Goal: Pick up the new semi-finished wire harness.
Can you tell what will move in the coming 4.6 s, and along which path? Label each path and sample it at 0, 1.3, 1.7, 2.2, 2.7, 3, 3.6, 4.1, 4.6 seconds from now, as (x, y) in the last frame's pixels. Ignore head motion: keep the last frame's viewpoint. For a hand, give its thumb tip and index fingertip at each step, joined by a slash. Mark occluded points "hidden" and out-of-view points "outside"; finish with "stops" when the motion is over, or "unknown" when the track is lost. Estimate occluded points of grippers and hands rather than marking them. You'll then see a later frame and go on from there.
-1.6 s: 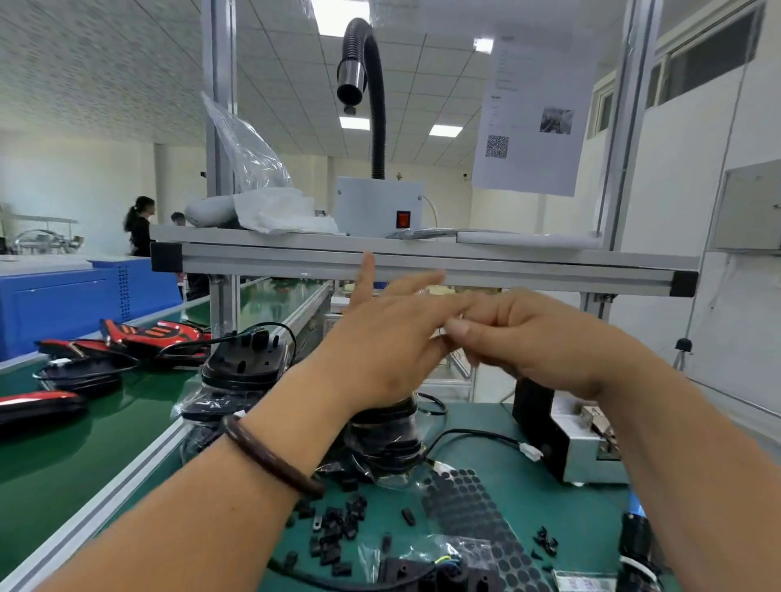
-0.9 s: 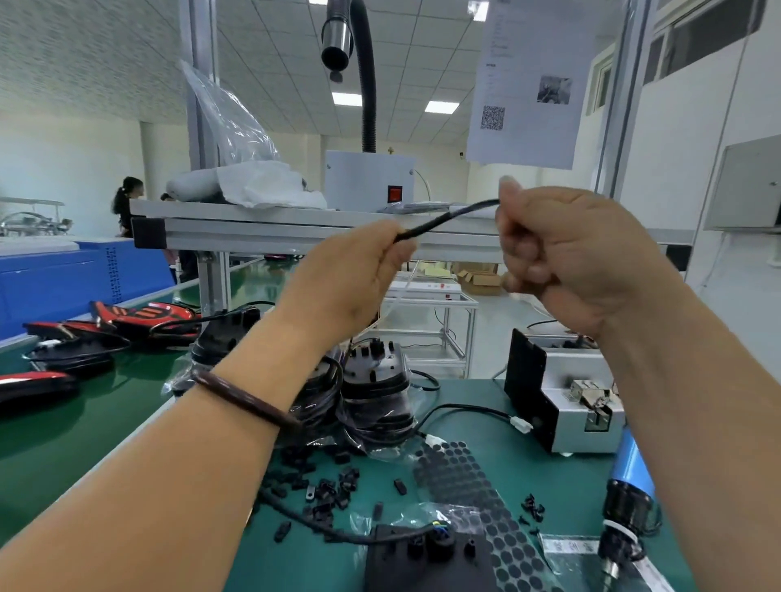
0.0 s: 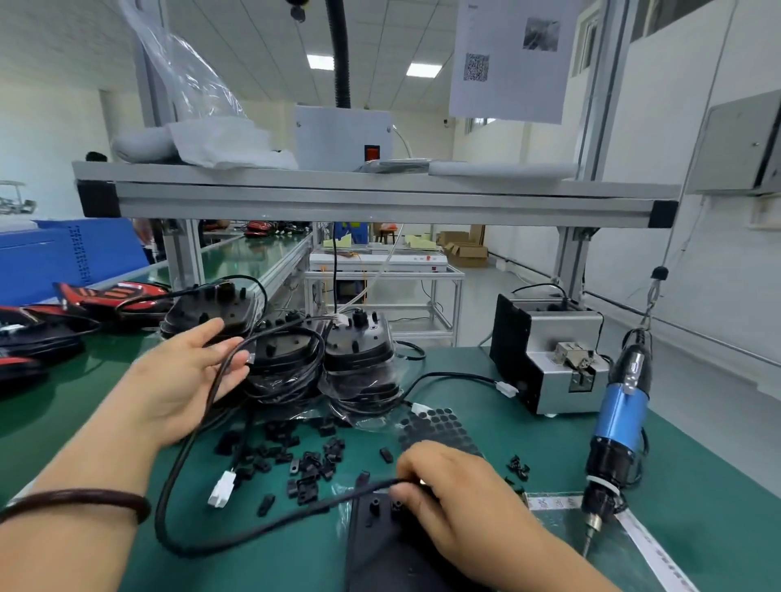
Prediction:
black cable with white connector: (183, 454) (296, 340) (257, 370) (204, 451) (212, 457) (204, 462) (206, 475) stops
black oval plastic housing: (397, 555) (411, 552) (411, 548) (399, 566) (419, 540) (417, 543) (409, 565) stops
left hand: (227, 349)/(228, 321) (408, 378)/(425, 392) (363, 390)/(375, 395) (335, 479)/(341, 492) (397, 476)/(406, 453) (393, 480)/(400, 470) (392, 459)/(403, 452) (385, 469)/(399, 457) (380, 463)/(386, 468)
right hand: (385, 488)/(396, 486) (413, 454)/(406, 473) (463, 417)/(441, 419) (391, 504)/(385, 499) (397, 466)/(393, 474) (376, 432)/(373, 428) (383, 446)/(386, 447) (383, 449)/(382, 450) (379, 453)/(368, 455)

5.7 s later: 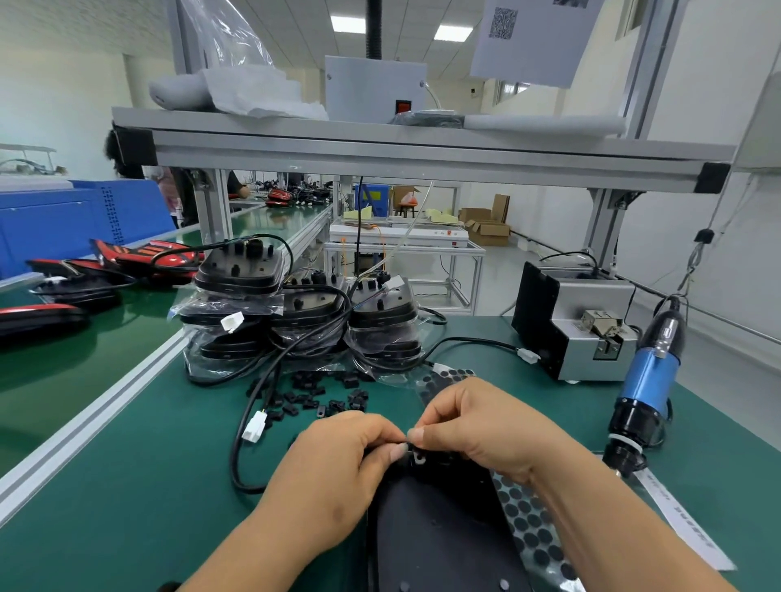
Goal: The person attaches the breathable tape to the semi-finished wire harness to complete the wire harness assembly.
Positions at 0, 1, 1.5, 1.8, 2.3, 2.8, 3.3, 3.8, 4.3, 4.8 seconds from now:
black cable with white connector: (246, 413) (250, 406) (241, 407) (238, 405) (240, 405) (244, 403) (237, 413) (227, 424) stops
black oval plastic housing: (442, 537) (440, 528) (440, 528) (440, 528) (440, 528) (440, 528) (440, 528) (454, 568) stops
small black screw: hidden hidden hidden (511, 382) (410, 435) (407, 440) (408, 438) (412, 445) (416, 451) (419, 457)
left hand: (403, 446)/(407, 442) (418, 434)/(399, 459) (416, 429)/(400, 455) (416, 428)/(390, 450) (402, 435)/(406, 454) (390, 438)/(397, 450) (387, 410)/(402, 408) (452, 541)/(373, 410) (448, 535)/(378, 417) (440, 522)/(384, 416)
right hand: (404, 436)/(411, 446) (538, 354)/(542, 377) (546, 407)/(538, 406) (513, 379)/(527, 395) (408, 427)/(407, 435) (409, 440)/(399, 439) (412, 434)/(404, 436) (419, 446)/(406, 450) (426, 444)/(426, 457) (425, 458)/(430, 471)

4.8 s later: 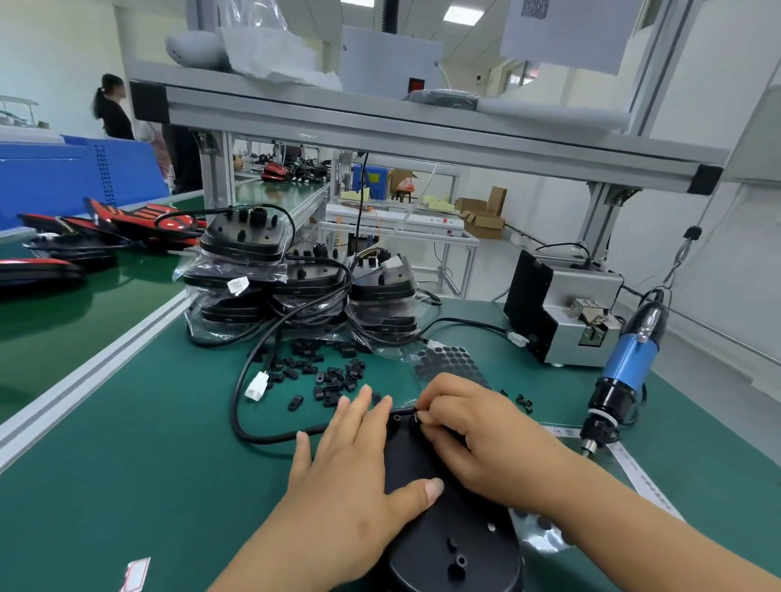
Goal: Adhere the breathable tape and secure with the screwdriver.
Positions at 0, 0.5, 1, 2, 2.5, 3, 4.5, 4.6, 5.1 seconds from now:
black oval plastic housing: (445, 515) (441, 502) (447, 507) (448, 492) stops
blue and black electric screwdriver: (626, 369) (626, 369) (626, 369) (677, 335) (600, 281) (526, 271) (508, 272) stops
left hand: (434, 473)/(384, 379) (429, 431)/(432, 393) (430, 430)/(442, 411) (430, 426)/(430, 414) (430, 423)/(427, 411) (429, 419)/(421, 405) stops
right hand: (422, 417)/(425, 431) (434, 422)/(424, 428) (461, 426)/(418, 413) (714, 289)/(625, 297) (588, 269)/(569, 238) (487, 246)/(501, 228) (463, 247)/(480, 239) stops

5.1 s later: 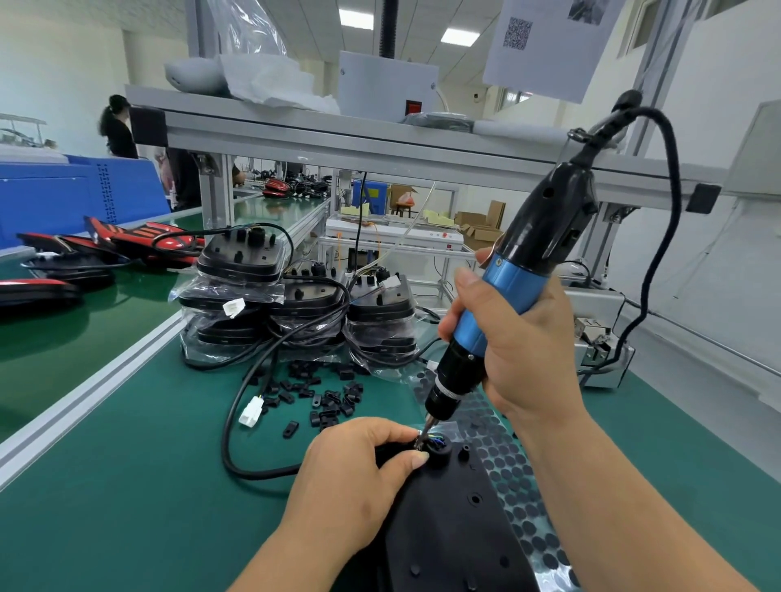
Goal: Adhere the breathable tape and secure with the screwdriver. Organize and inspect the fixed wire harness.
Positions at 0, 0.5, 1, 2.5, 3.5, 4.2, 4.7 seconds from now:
black cable with white connector: (236, 405) (236, 406) (235, 405) (236, 404) (236, 402) (247, 397) (253, 393)
blue and black electric screwdriver: (504, 300) (457, 291) (464, 292) (454, 292) (512, 301) (634, 335) (626, 376)
left hand: (425, 451)/(419, 430) (425, 453)/(417, 427) (427, 451)/(416, 426) (429, 471)/(425, 432) (434, 472)/(434, 424) (440, 454)/(422, 443) (439, 449)/(428, 439)
right hand: (456, 272)/(477, 261) (405, 281)/(420, 256) (411, 292)/(418, 259) (403, 304)/(409, 261) (462, 294)/(466, 240) (589, 315)/(598, 305) (590, 358)/(597, 348)

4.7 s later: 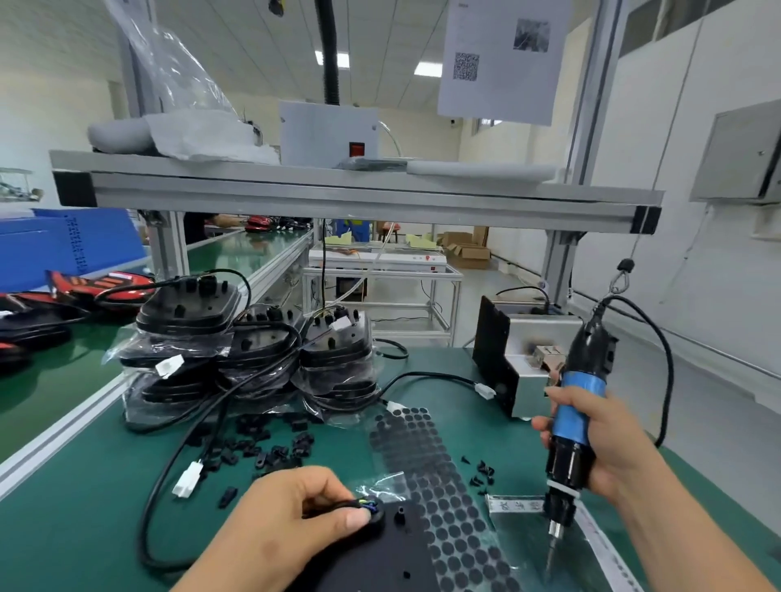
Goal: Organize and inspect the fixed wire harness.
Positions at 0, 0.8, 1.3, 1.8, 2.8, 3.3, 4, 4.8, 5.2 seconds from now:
black oval plastic housing: (372, 562) (372, 562) (372, 562) (372, 562) (372, 562) (372, 562) (372, 562) outside outside
blue and black electric screwdriver: (577, 413) (593, 435) stops
clear sheet of black round stickers: (437, 498) (437, 498) (396, 465) (392, 466) (391, 464) (409, 486) outside stops
black round sticker: hidden hidden hidden hidden hidden (389, 406) (391, 460) (401, 591) (401, 591)
left hand: (372, 517)/(362, 505) (335, 439)/(344, 429) (370, 449)/(381, 435) (377, 435)/(384, 416) (365, 426)/(380, 391) (360, 428)/(374, 392) (340, 478)/(365, 422) (345, 574)/(352, 569) (342, 580)/(352, 580)
right hand: (540, 395)/(548, 383) (452, 371)/(439, 341) (387, 438)/(380, 448) (389, 429)/(386, 443) (397, 416)/(393, 428) (394, 403)/(384, 406) (395, 453)/(401, 477) (404, 574)/(408, 591) (403, 571)/(411, 585)

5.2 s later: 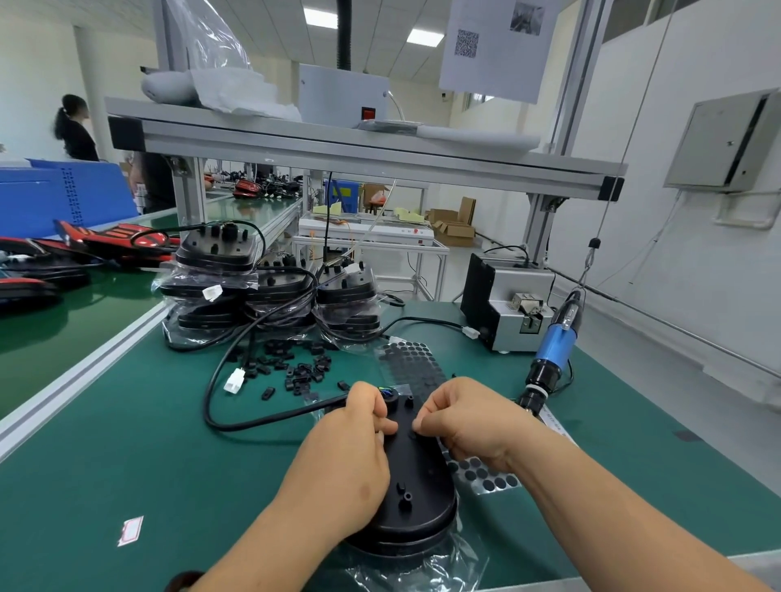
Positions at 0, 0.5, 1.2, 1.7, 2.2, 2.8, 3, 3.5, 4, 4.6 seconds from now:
black cable with white connector: (217, 370) (217, 370) (217, 370) (217, 370) (217, 370) (215, 360) (216, 339) (391, 365) (529, 426) (370, 416)
black oval plastic housing: (403, 474) (403, 474) (404, 478) (402, 483) (393, 479) (383, 461) (393, 463) stops
left hand: (374, 423)/(384, 414) (372, 422)/(383, 414) (378, 442)/(396, 431) (402, 445)/(409, 432) (409, 446)/(407, 434) (230, 357)/(210, 347) (224, 335)/(220, 350) (395, 412)/(400, 388) (401, 385)/(410, 323) (320, 430)/(312, 385)
right hand: (414, 427)/(419, 433) (413, 427)/(418, 433) (431, 400)/(447, 424) (429, 463)/(425, 457) (425, 456)/(414, 444) (430, 477)/(421, 453) (456, 449)/(447, 427) (421, 222)/(407, 258) (436, 345)/(462, 393) (424, 424)/(419, 439)

